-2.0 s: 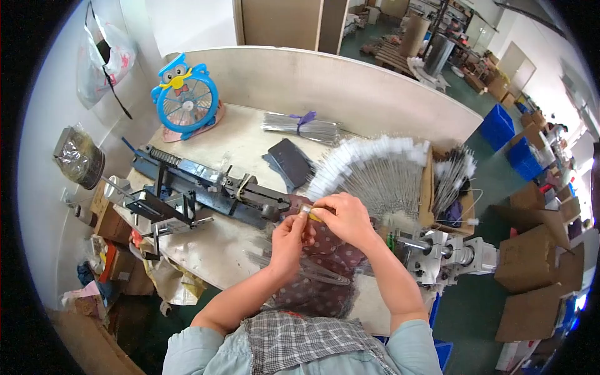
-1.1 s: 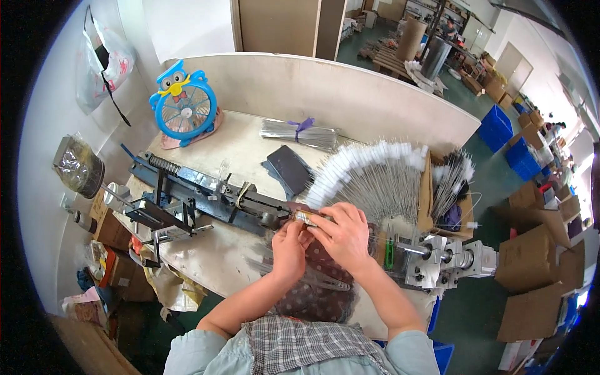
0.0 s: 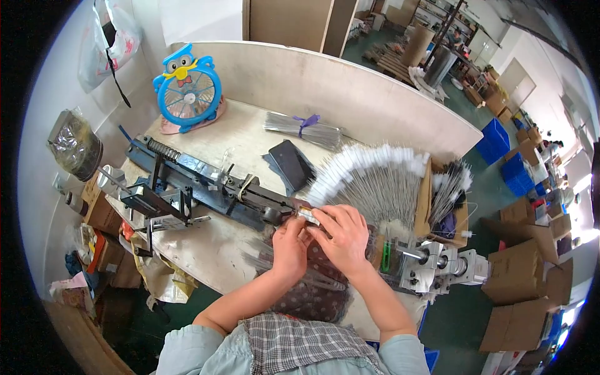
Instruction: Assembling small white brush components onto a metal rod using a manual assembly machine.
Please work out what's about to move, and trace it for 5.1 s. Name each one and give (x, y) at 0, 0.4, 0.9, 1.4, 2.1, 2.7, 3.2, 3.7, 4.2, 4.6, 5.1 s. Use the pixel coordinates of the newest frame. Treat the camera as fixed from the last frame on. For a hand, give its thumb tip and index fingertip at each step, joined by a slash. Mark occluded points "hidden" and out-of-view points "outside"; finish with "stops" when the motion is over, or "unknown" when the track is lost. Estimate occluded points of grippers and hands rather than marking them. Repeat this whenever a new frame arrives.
small yellow comb tool: (307, 212) (307, 212) (307, 212) (309, 213) (304, 230) stops
white clamp lever handle: hidden hidden hidden hidden (305, 237) (305, 237) (300, 245) (262, 223) stops
wire brush with white bristles: (307, 217) (308, 216) (308, 216) (310, 217) (322, 219) (322, 219) (322, 219) (322, 219) (317, 240) hidden hidden
wire brush with white bristles: hidden hidden hidden hidden hidden hidden (320, 266) (358, 249) (401, 227) (350, 233) (287, 211)
black bristle dispenser lever: (149, 244) (149, 244) (149, 244) (149, 244) (149, 244) (135, 232) (151, 244) stops
left hand: (298, 219)/(304, 219) (281, 215)/(298, 218) (305, 221)/(304, 219) (285, 213)/(305, 213) (280, 231)/(291, 228) (127, 233)/(133, 235) (285, 242)/(289, 242) (280, 251)/(298, 268) (373, 243)/(374, 241) (326, 260)/(334, 250) (251, 218)/(263, 230)
right hand: (314, 229)/(318, 212) (304, 222)/(310, 206) (318, 230)/(321, 214) (318, 231)/(323, 215) (347, 252)/(348, 243) (340, 275)/(342, 274) (347, 280)/(345, 274) (399, 269)/(394, 258) (402, 234)/(402, 224) (362, 239)/(365, 233) (292, 215)/(294, 212)

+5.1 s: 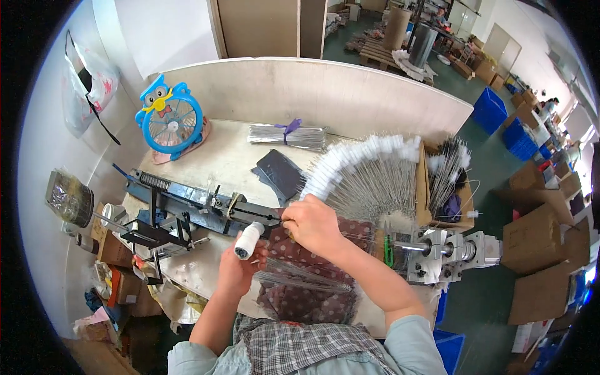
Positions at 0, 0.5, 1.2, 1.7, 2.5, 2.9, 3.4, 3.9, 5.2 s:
small yellow comb tool: (300, 237) (300, 237) (301, 245) (311, 245) (334, 248) (304, 217) (303, 223) (304, 219) (303, 216)
white clamp lever handle: (248, 241) (288, 253) (274, 248) stops
wire brush with white bristles: (279, 220) (288, 218) (305, 221) (305, 221) (305, 221) (298, 219) (296, 221) (291, 220) (297, 223)
left hand: (245, 233)/(259, 242) (289, 245)/(286, 250) (204, 243)/(211, 246) (218, 247)/(223, 250) (309, 231)/(314, 232) (295, 226)/(301, 229) (275, 219)/(298, 221) (290, 225)/(295, 223) (297, 228)/(300, 223)
right hand: (284, 224)/(286, 221) (299, 221)/(299, 215) (305, 250)/(310, 242) (327, 244)/(319, 234) (347, 244)/(343, 234) (308, 221)/(309, 215) (304, 227)/(306, 213) (303, 232)/(300, 220) (310, 234)/(311, 221)

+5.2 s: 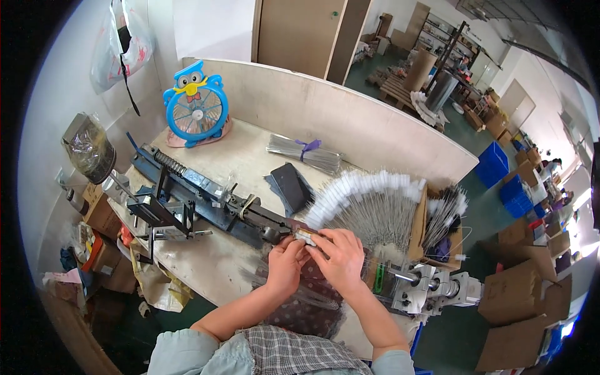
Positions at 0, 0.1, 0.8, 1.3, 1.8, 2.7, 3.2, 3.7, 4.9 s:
small yellow comb tool: (308, 232) (308, 234) (302, 247) (302, 247) (302, 247) (302, 247) (302, 247) (302, 247) (300, 257)
white clamp lever handle: (284, 255) (284, 255) (284, 255) (284, 255) (284, 255) (284, 255) (284, 255) (261, 243) (280, 260)
wire brush with white bristles: (305, 237) (307, 239) (318, 239) (318, 239) (318, 239) (318, 239) (333, 231) hidden hidden
wire brush with white bristles: hidden hidden hidden hidden (315, 286) (432, 220) (371, 254) (293, 233) (307, 238)
left hand: (300, 242)/(304, 238) (300, 241)/(305, 239) (272, 235)/(296, 239) (142, 242)/(153, 246) (205, 258)/(215, 257) (337, 291)/(341, 293) (358, 248)/(363, 242) (256, 256)/(260, 255) (230, 243)/(230, 244)
right hand: (312, 250)/(317, 238) (314, 250)/(319, 237) (335, 259)/(337, 250) (332, 298)/(332, 296) (343, 299)/(344, 294) (425, 267)/(425, 260) (380, 260)/(380, 256) (298, 239)/(301, 235) (301, 264)/(305, 258)

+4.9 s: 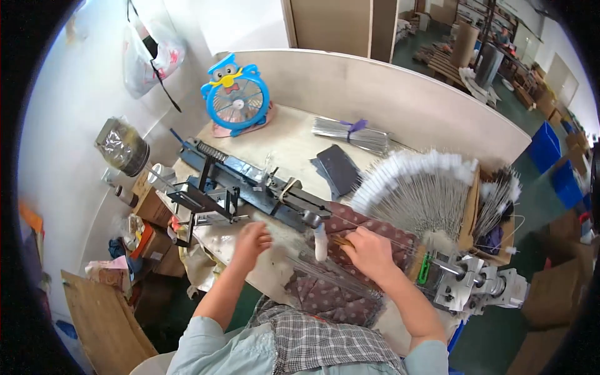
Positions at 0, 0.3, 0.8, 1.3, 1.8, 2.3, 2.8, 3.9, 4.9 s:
small yellow comb tool: (341, 241) (343, 244) (352, 245) (354, 257) (381, 235) (377, 246) (354, 227) (347, 218) (346, 216)
left hand: (272, 227)/(273, 228) (218, 241)/(223, 243) (231, 234)/(238, 234) (250, 222)/(255, 225) (357, 239)/(364, 243) (347, 227)/(351, 230) (340, 224)/(347, 234) (339, 227)/(343, 224) (339, 225)/(345, 223)
right hand: (342, 248)/(346, 241) (345, 249)/(350, 243) (352, 249)/(359, 243) (357, 260)/(362, 252) (387, 239)/(388, 230) (387, 249)/(387, 240) (356, 222)/(358, 219) (351, 235)/(351, 221) (353, 234)/(356, 220)

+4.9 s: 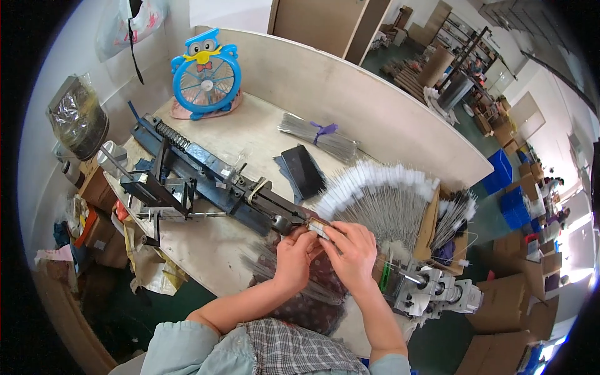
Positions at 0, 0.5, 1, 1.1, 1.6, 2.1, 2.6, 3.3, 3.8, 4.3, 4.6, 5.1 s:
small yellow comb tool: (317, 223) (319, 223) (317, 236) (309, 240) stops
white clamp lever handle: (289, 252) (289, 252) (289, 252) (289, 252) (289, 252) (289, 252) (311, 251) (270, 230) (270, 230) (268, 230) (298, 257) (295, 247)
wire brush with white bristles: (318, 229) (321, 229) (328, 233) (328, 233) (328, 233) (328, 233) (328, 233) (322, 252) (336, 214) hidden hidden hidden
wire brush with white bristles: hidden hidden hidden hidden hidden (320, 282) (340, 292) (450, 220) (378, 256) (298, 218) (299, 220) (320, 231)
black bristle dispenser lever: (156, 232) (156, 232) (156, 232) (156, 232) (155, 219) (144, 232) stops
left hand: (310, 232)/(316, 231) (304, 226)/(315, 227) (288, 224)/(313, 228) (295, 229)/(313, 231) (151, 222)/(159, 224) (173, 236)/(180, 233) (312, 246)/(319, 254) (377, 271)/(378, 266) (360, 247)/(367, 241) (258, 237)/(267, 241) (293, 245)/(283, 251) (297, 251)/(294, 246)
right hand: (325, 242)/(330, 229) (326, 243)/(333, 229) (342, 251)/(346, 244) (346, 252)/(348, 244) (336, 298)/(338, 293) (351, 294)/(351, 291) (356, 304)/(355, 297) (430, 289)/(431, 278) (391, 263)/(391, 261) (306, 226)/(308, 223) (306, 226)/(309, 224) (316, 262)/(318, 254)

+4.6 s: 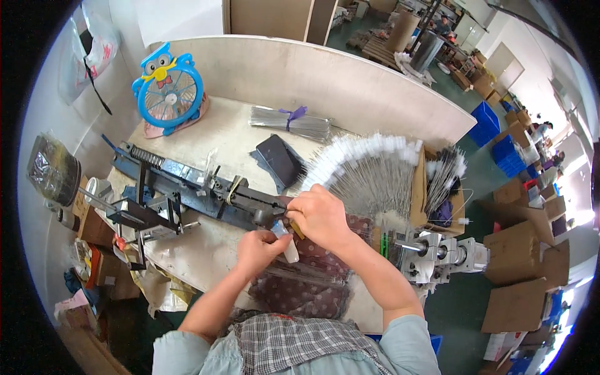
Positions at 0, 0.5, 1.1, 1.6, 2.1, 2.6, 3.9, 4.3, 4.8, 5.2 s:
small yellow comb tool: (296, 229) (296, 229) (298, 236) (327, 239) (338, 241) (309, 213) (304, 210) (297, 211) (301, 210) (304, 209)
wire brush with white bristles: (284, 209) (306, 216) (306, 216) (306, 216) (306, 216) (299, 211) (298, 212) (298, 215) (303, 214) (304, 213)
left hand: (283, 234)/(277, 243) (290, 240)/(287, 235) (180, 230)/(187, 233) (237, 241)/(240, 243) (321, 224)/(324, 225) (293, 217)/(299, 221) (298, 219)/(298, 215) (283, 215)/(296, 214) (285, 215)/(297, 216) (296, 216)/(299, 216)
right hand: (291, 214)/(294, 211) (310, 247)/(310, 239) (305, 239)/(309, 234) (340, 238)/(335, 229) (348, 239)/(347, 230) (312, 213)/(313, 208) (311, 227)/(310, 212) (304, 226)/(303, 210) (305, 224)/(309, 205) (311, 225)/(316, 208)

